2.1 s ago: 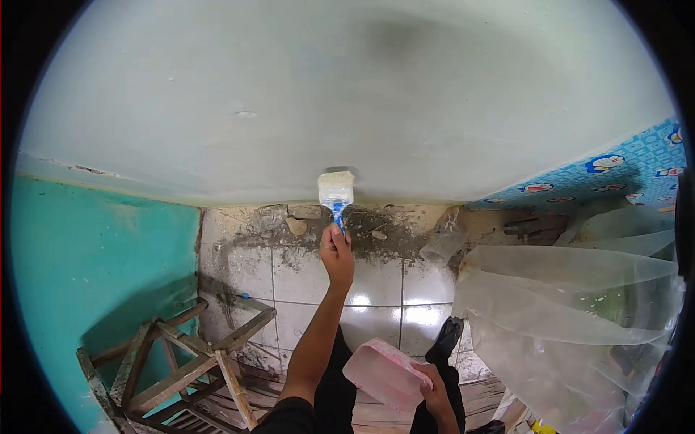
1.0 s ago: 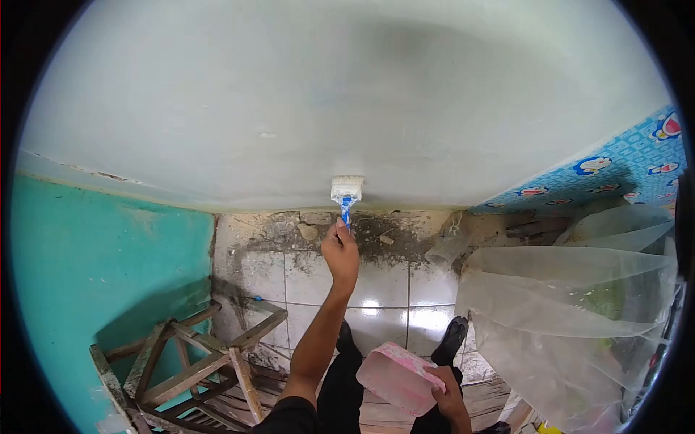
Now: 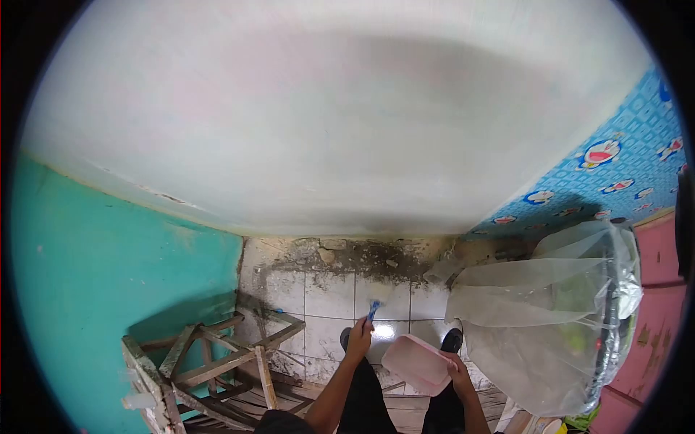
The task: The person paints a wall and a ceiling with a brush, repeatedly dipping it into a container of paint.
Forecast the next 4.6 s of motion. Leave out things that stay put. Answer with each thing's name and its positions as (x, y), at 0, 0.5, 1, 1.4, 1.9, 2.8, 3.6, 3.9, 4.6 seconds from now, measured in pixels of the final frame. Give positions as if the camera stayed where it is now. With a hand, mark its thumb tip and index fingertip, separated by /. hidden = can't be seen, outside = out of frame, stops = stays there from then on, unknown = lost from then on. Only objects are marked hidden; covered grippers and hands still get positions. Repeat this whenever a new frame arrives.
blue-handled paintbrush: (375, 305) (364, 395) outside outside outside (274, 393) (353, 236) (359, 247) (330, 225)
pink plastic paint tray: (417, 365) (403, 366) (394, 387) (380, 418) (371, 425) (332, 384) (412, 325) (411, 334) (397, 335)
left hand: (368, 322)/(370, 319) (341, 412)/(343, 398) outside outside/(278, 424) (265, 431)/(277, 417) (252, 407)/(266, 399) (348, 247)/(351, 250) (357, 254)/(359, 257) (326, 242)/(334, 241)
right hand: (447, 363)/(441, 354) (447, 369)/(435, 349) (465, 399)/(442, 375) (448, 426)/(421, 406) outside/(409, 415) (376, 408)/(363, 385) (440, 337)/(435, 326) (435, 345)/(432, 336) (426, 346)/(421, 336)

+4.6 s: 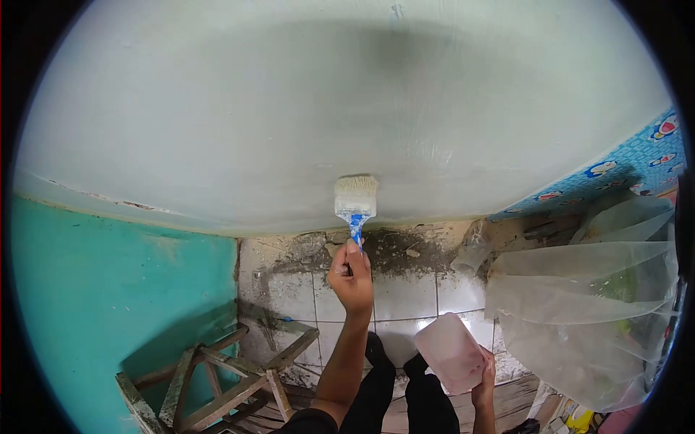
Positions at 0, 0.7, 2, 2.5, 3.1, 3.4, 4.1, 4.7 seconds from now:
blue-handled paintbrush: (356, 218) (377, 230) (349, 222) (366, 229) (346, 225) (330, 224) (354, 231) (318, 307)
pink plastic paint tray: (451, 353) (448, 367) (424, 380) (414, 374) (414, 366) (407, 372) (412, 370) (389, 365)
left hand: (354, 244)/(364, 242) (373, 234)/(377, 244) (343, 241)/(353, 245) (364, 243)/(366, 244) (344, 242)/(354, 244) (329, 242)/(337, 237) (349, 239)/(355, 245) (305, 334)/(316, 327)
right hand: (491, 364)/(478, 349) (485, 377)/(475, 363) (465, 393)/(457, 374) (453, 385)/(444, 368) (455, 380)/(448, 361) (452, 385)/(443, 366) (452, 378)/(440, 366) (432, 373)/(423, 356)

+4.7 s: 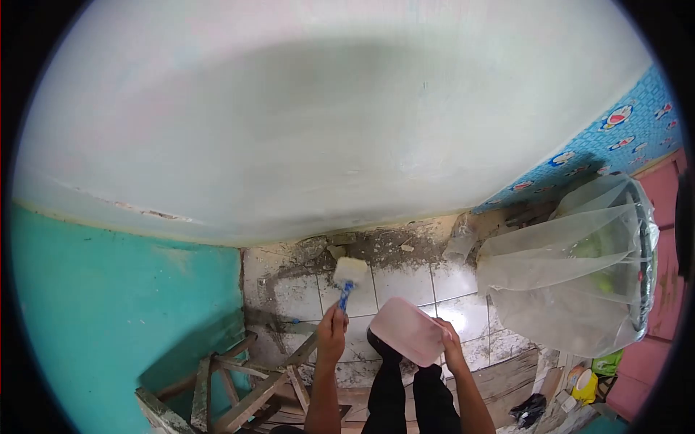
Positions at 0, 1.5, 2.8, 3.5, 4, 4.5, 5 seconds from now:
blue-handled paintbrush: (347, 286) (343, 325) (338, 258) (355, 239) (334, 226) (348, 229) (362, 231)
pink plastic paint tray: (408, 331) (390, 330) (400, 275) (402, 291) (403, 292) (403, 298) (401, 299)
left hand: (339, 310)/(346, 304) (345, 318)/(340, 321) (335, 273)/(342, 276) (354, 246)/(357, 250) (330, 242)/(339, 246) (350, 241)/(354, 243) (361, 238)/(364, 243)
right hand: (445, 330)/(434, 320) (425, 330)/(410, 317) (430, 287)/(421, 277) (430, 295)/(423, 287) (434, 296)/(423, 288) stops

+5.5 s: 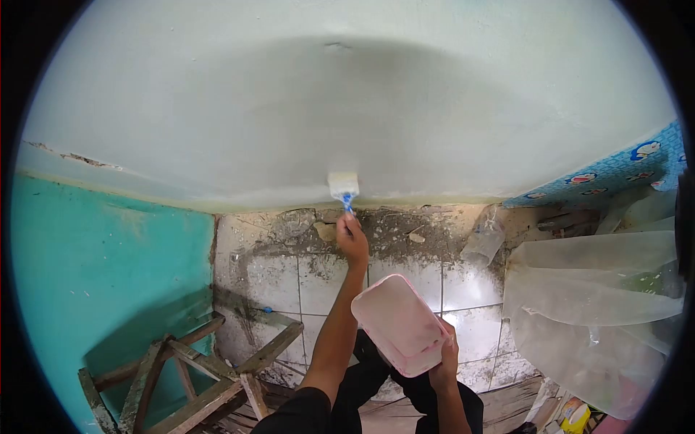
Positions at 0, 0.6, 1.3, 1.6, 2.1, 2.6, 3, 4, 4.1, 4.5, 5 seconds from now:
blue-handled paintbrush: (346, 196) (360, 203) (332, 212) (325, 206) (307, 198) (330, 209) (304, 202) (336, 221) (333, 210) (335, 220) (295, 200)
pink plastic paint tray: (400, 324) (405, 322) (380, 349) (379, 350) (372, 347) (378, 341) (372, 344) (378, 358) (383, 359) (379, 357) (370, 368)
left hand: (350, 216)/(356, 217) (352, 217)/(360, 224) (329, 226)/(332, 230) (318, 217)/(324, 228) (305, 217)/(313, 221) (324, 219)/(328, 227) (302, 223)/(310, 225) (334, 230)/(335, 236) (329, 221)/(333, 225) (330, 230)/(330, 233) (297, 217)/(304, 222)
right hand: (452, 337)/(433, 319) (451, 334)/(436, 318) (424, 355)/(412, 340) (423, 357)/(413, 342) (416, 351)/(405, 338) (421, 346)/(413, 331) (416, 347)/(407, 332) (416, 362)/(410, 348) (422, 363)/(414, 350) (420, 361)/(412, 345) (413, 371)/(405, 355)

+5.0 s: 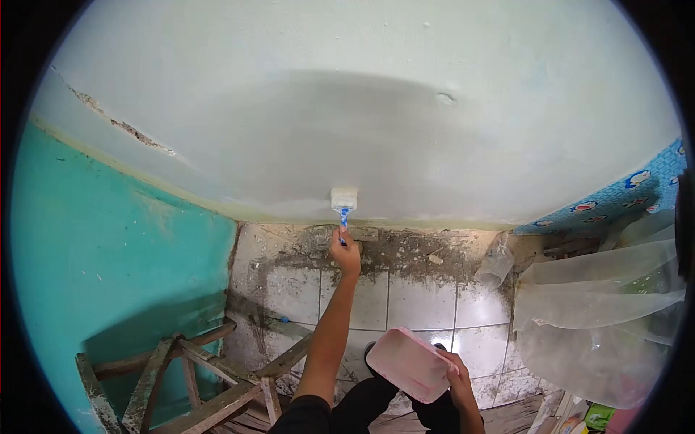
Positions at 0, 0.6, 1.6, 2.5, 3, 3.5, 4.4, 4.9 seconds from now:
blue-handled paintbrush: (344, 212) (329, 302) hidden hidden hidden hidden (303, 428) (327, 247)
pink plastic paint tray: (409, 365) (439, 394) hidden hidden hidden hidden (443, 404) (387, 333)
left hand: (345, 228)/(349, 233) (320, 329)/(328, 340) unknown
right hand: (451, 364)/(439, 353) (494, 397)/(473, 379) unknown

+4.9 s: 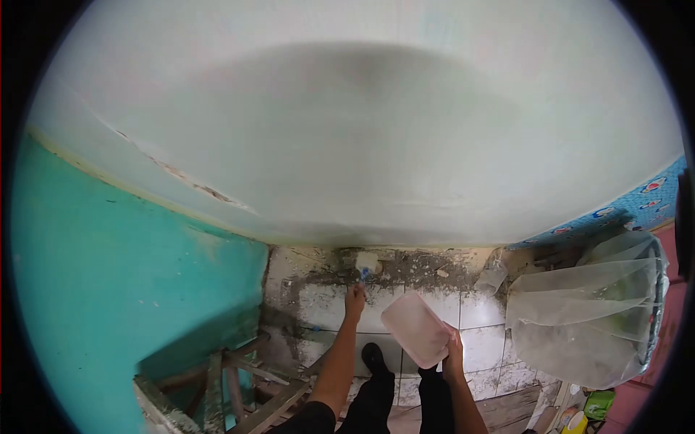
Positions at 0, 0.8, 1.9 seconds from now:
blue-handled paintbrush: (365, 272) (375, 258) (381, 252)
left hand: (362, 283)/(365, 290) (373, 263)/(374, 270) (382, 262)/(384, 266)
right hand: (454, 333)/(442, 324) (439, 339)/(428, 333) (461, 336)/(448, 330)

